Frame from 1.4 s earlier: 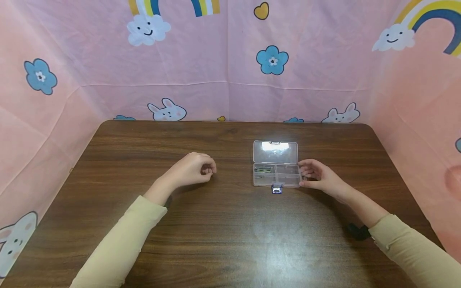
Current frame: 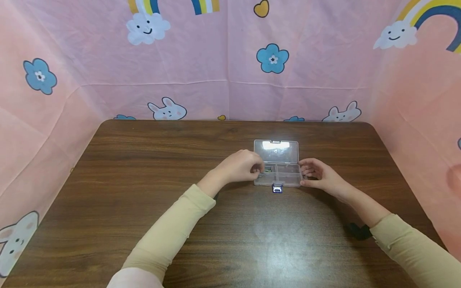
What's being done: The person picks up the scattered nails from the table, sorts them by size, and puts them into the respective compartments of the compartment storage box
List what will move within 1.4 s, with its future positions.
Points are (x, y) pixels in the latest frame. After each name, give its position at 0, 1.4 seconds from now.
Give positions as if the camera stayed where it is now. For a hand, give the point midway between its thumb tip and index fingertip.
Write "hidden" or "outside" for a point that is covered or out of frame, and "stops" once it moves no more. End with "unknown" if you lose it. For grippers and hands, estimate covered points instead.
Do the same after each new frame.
left hand: (251, 172) (241, 173)

